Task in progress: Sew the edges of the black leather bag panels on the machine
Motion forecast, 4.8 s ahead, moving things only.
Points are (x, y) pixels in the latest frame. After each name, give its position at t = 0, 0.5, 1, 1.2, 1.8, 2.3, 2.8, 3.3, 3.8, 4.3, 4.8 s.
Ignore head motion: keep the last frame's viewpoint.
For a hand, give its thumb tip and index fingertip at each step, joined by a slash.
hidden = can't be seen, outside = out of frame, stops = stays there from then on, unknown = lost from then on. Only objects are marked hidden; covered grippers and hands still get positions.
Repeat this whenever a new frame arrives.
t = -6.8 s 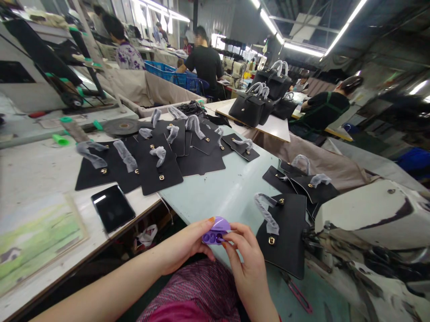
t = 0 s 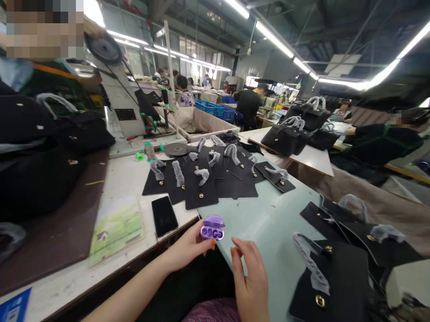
purple earbud charging case: (213, 229) (230, 244) (248, 261) (249, 260) (251, 265) (250, 263) (251, 264) (251, 265) (247, 282) (242, 302) (240, 300)
shiny purple clip earbud: (217, 233) (231, 251) (248, 272) (252, 270) (257, 278) (252, 274) (256, 276) (255, 276) (270, 288) (260, 290) (247, 286)

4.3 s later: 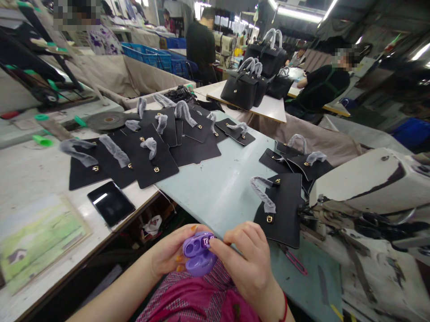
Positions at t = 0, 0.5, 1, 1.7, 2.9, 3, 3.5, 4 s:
purple earbud charging case: (199, 253) (198, 251) (211, 231) (218, 228) (216, 227) (214, 225) (211, 223) (219, 218)
shiny purple clip earbud: (207, 241) (205, 238) (207, 223) (213, 230) (207, 228) (205, 226) (202, 225) (212, 220)
left hand: (197, 227)/(210, 238) (195, 224)/(208, 236) (201, 229)/(210, 218) (212, 239)/(213, 224) (207, 239)/(206, 222) (206, 239)/(205, 221) (205, 233)/(201, 218) (202, 224)/(207, 217)
right hand: (219, 245)/(212, 245) (219, 243)/(216, 241) (227, 231)/(219, 227) (224, 232)/(219, 231) (222, 243)/(211, 225) (220, 244)/(209, 226) (215, 237)/(217, 222) (222, 230)/(222, 217)

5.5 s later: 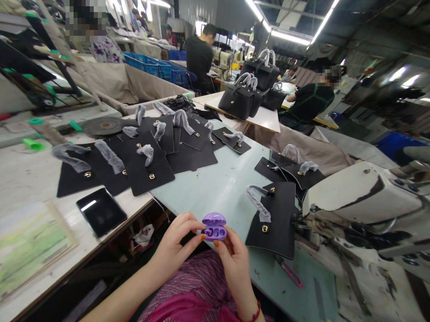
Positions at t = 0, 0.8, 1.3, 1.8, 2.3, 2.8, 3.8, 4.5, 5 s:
purple earbud charging case: (214, 228) (210, 234) (210, 232) (210, 232) (210, 234) (211, 230) (210, 238) stops
left hand: (201, 236)/(205, 232) (204, 233)/(215, 230) (202, 231)/(213, 233) (204, 232)/(210, 232) (205, 233)/(209, 234) (201, 231)/(209, 224) (202, 236)/(208, 230) (204, 233)/(206, 238) (206, 233)/(207, 237)
right hand: (218, 240)/(218, 226) (216, 237)/(212, 236) (213, 235)/(212, 235) (212, 237)/(212, 234) (221, 234)/(212, 241) (213, 242)/(212, 235) (204, 252)/(207, 230) (212, 244)/(210, 229) (221, 236)/(212, 230)

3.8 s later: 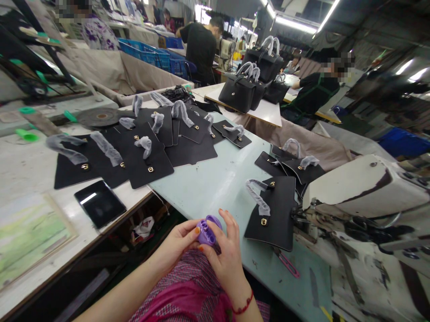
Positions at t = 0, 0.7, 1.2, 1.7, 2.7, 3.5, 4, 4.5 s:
right hand: (203, 244)/(207, 222) (211, 236)/(209, 222) (221, 228)/(211, 223) (222, 228)/(212, 222) (222, 231)/(211, 223) (229, 224)/(221, 215) (225, 221)/(216, 221) (224, 230)/(218, 222)

